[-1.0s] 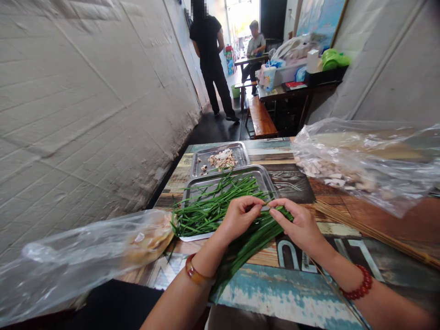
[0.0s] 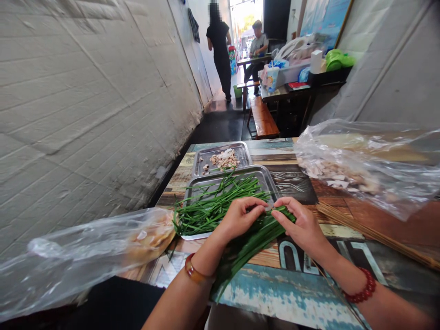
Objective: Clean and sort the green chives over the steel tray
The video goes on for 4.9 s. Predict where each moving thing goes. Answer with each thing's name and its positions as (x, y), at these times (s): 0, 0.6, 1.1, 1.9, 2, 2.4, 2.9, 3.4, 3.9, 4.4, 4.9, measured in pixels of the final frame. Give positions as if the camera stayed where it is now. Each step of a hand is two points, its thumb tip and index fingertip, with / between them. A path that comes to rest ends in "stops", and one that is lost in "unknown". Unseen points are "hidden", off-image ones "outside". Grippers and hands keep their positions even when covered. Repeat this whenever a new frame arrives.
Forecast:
left hand: (262, 207)/(268, 207) (250, 202)/(251, 203) (247, 200)/(250, 202) (262, 206)/(264, 208) (262, 207)/(265, 209) (263, 207)/(265, 210) (263, 207)/(264, 210) (263, 207)/(265, 210) (265, 209)/(268, 213) (268, 211)/(271, 216) (251, 199)/(255, 199)

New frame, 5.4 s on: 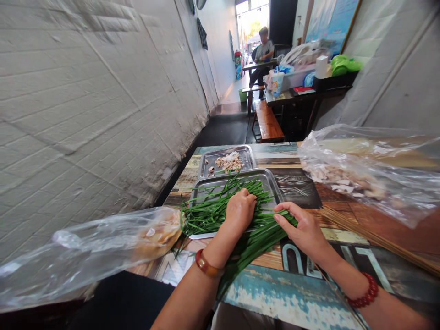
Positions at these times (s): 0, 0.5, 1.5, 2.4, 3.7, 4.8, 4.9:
left hand: (254, 201)/(256, 202) (252, 200)/(255, 203) (263, 203)/(264, 206) (262, 206)/(265, 207) (263, 206)/(267, 209) (268, 209)/(273, 211) (267, 208)/(273, 210)

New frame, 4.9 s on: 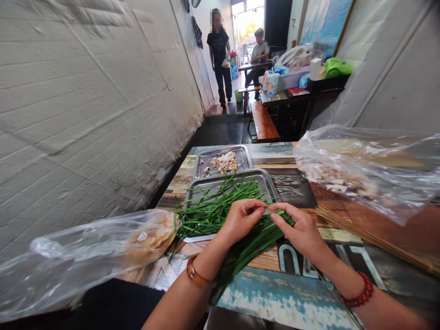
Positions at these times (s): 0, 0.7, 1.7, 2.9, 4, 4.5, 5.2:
bunch of green chives: (252, 243) (251, 243) (250, 244) (242, 238) (265, 258) (267, 265) (269, 269)
thin bamboo skewer: (316, 271) (316, 272) (317, 270) (277, 216) (285, 213) (286, 215) (286, 218)
left hand: (264, 209)/(270, 211) (264, 210)/(269, 214) (269, 213)/(273, 217) (257, 203)/(256, 200) (297, 220)/(288, 220) (296, 221)/(286, 218) (282, 217)/(266, 226)
right hand: (273, 214)/(269, 211) (272, 215)/(270, 213) (278, 210)/(272, 207) (274, 220)/(272, 229) (291, 216)/(285, 219) (291, 216)/(286, 222) (291, 220)/(285, 224)

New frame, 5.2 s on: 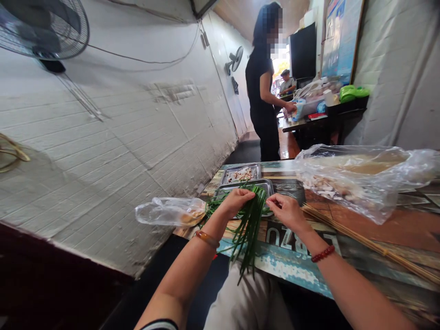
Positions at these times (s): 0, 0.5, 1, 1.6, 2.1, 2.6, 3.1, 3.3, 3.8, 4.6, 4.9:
bunch of green chives: (250, 225) (248, 226) (249, 224) (245, 229) (245, 232) (245, 226) (245, 224) (247, 217) (252, 222) (255, 219) (256, 219)
thin bamboo skewer: (266, 201) (265, 202) (267, 201) (267, 204) (268, 202) (290, 233) (290, 238) (291, 239) (296, 248) (292, 239) (291, 236)
left hand: (256, 194)/(252, 203) (265, 201)/(262, 205) (257, 194)/(257, 200) (263, 202)/(261, 205) (268, 214)/(256, 215) (258, 206)/(256, 209) (261, 209)/(261, 204) (263, 217)/(257, 216) (262, 221)/(260, 218) (262, 203)/(265, 203) (261, 199)/(263, 201)

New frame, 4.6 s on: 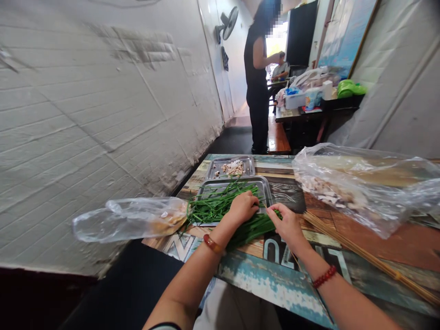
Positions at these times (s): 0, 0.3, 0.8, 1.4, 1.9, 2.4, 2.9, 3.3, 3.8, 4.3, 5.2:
thin bamboo skewer: (295, 257) (294, 254) (289, 249) (286, 248) (285, 250) (285, 248) (286, 250) (287, 252) (287, 251) (288, 252) (300, 265)
left hand: (257, 207)/(259, 207) (256, 203)/(258, 206) (241, 191)/(239, 192) (254, 199)/(253, 203) (259, 203)/(258, 208) (258, 205)/(259, 207) (257, 207)/(259, 209) (257, 208)/(262, 209) (257, 207)/(261, 208) (261, 216)/(267, 220) (240, 195)/(241, 195)
right hand: (268, 209)/(267, 214) (269, 208)/(268, 212) (269, 208)/(270, 212) (267, 209)/(268, 212) (265, 211)/(262, 210) (265, 211)/(261, 209) (265, 212)/(261, 209) (266, 212)/(265, 203) (267, 212)/(266, 204) (267, 209)/(269, 213) (268, 209)/(268, 214)

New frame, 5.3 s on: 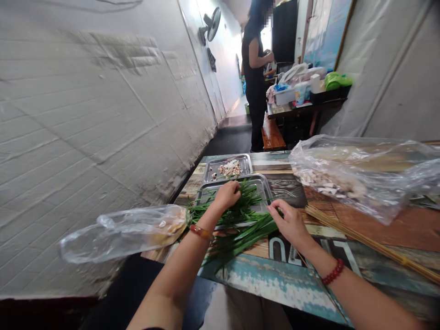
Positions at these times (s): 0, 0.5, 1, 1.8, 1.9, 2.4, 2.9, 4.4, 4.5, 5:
thin bamboo skewer: (307, 263) (307, 263) (306, 260) (305, 260) (305, 260) (306, 259) (300, 253) (296, 251) stops
single green chive: hidden hidden hidden hidden hidden (248, 194) (263, 200) stops
left hand: (238, 192)/(239, 192) (234, 197)/(234, 194) (231, 202)/(234, 198) (236, 196)/(238, 197) (241, 199)/(244, 198) (249, 197)/(251, 198) (261, 203)/(263, 203) stops
right hand: (270, 207)/(270, 212) (271, 208)/(271, 212) (271, 208)/(272, 213) (271, 207)/(271, 210) (271, 207)/(269, 209) (272, 207)/(270, 209) (270, 207)/(266, 205) stops

